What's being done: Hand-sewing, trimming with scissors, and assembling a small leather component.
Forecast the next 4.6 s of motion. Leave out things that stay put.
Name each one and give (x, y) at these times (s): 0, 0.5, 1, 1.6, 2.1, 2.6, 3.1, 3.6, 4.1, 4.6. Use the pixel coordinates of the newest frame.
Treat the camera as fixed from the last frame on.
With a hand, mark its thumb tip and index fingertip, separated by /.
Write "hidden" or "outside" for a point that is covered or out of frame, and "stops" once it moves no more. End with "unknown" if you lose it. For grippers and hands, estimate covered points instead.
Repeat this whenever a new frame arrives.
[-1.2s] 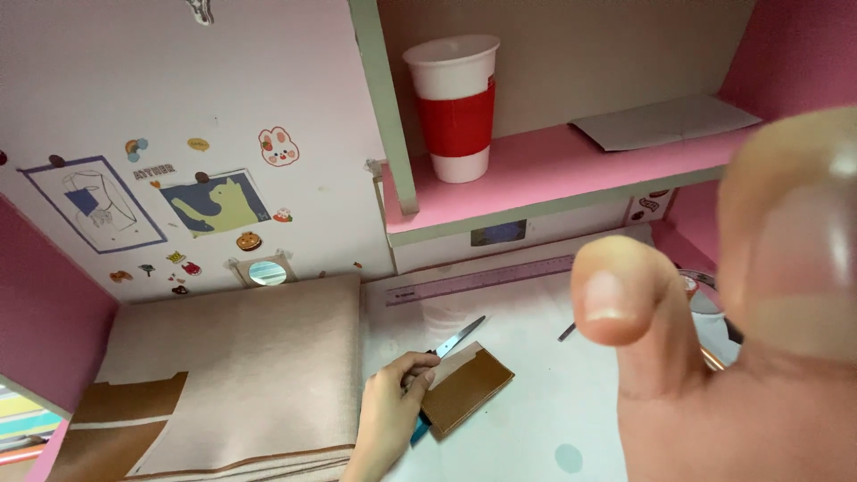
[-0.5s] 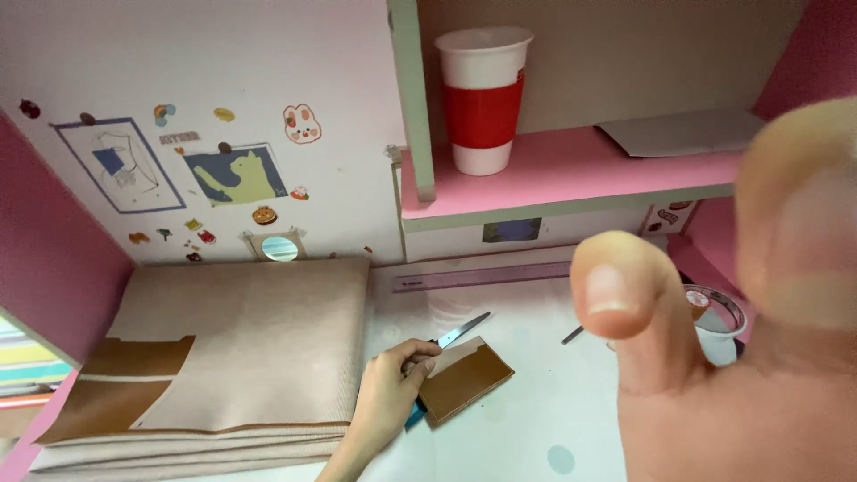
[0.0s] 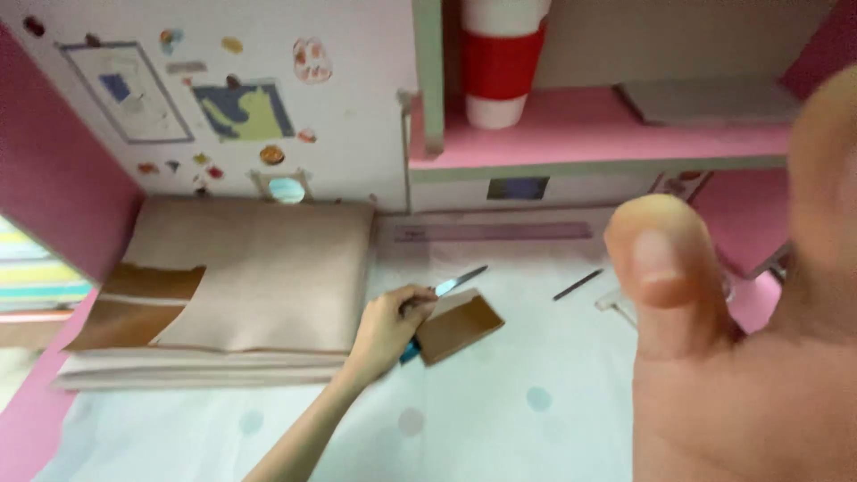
brown leather card holder: (457, 327) (460, 318) (479, 339) (512, 376) (512, 376) (512, 376) (499, 385) (500, 387) (537, 396) (535, 389)
small blue and white card: (410, 351) hidden hidden (452, 323) (473, 344) (469, 331) (460, 331) (487, 340) (501, 354) (798, 163)
left hand: (430, 311)/(437, 300) (439, 315)/(441, 288) (448, 331)/(449, 302) (445, 329)/(439, 327) (468, 340)/(463, 337) (473, 345)/(471, 333) (454, 338)/(460, 331) (470, 352)/(482, 346) (483, 354)/(491, 354) (483, 348)/(484, 349)
right hand: (712, 282)/(730, 138) (624, 336)/(642, 179) (507, 324)/(501, 329) (522, 341)/(521, 309) (498, 327)/(511, 329) (517, 322)/(510, 315) (533, 383)/(536, 357) (519, 346)/(526, 361) (512, 330)/(510, 342) (840, 192)/(826, 216)

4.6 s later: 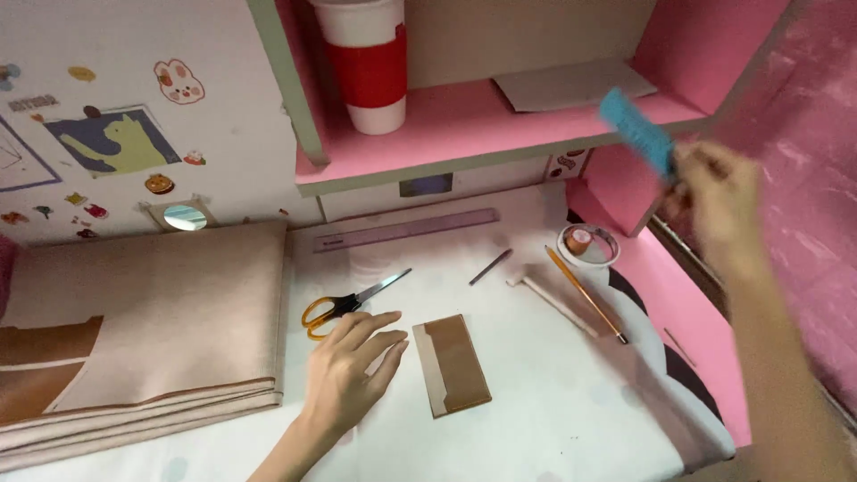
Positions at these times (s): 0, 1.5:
brown leather card holder: (451, 366) (435, 356)
small blue and white card: (637, 131) (622, 85)
left hand: (400, 338)/(401, 339) (387, 334)/(389, 321)
right hand: (671, 152)/(664, 173) (413, 325)/(427, 319)

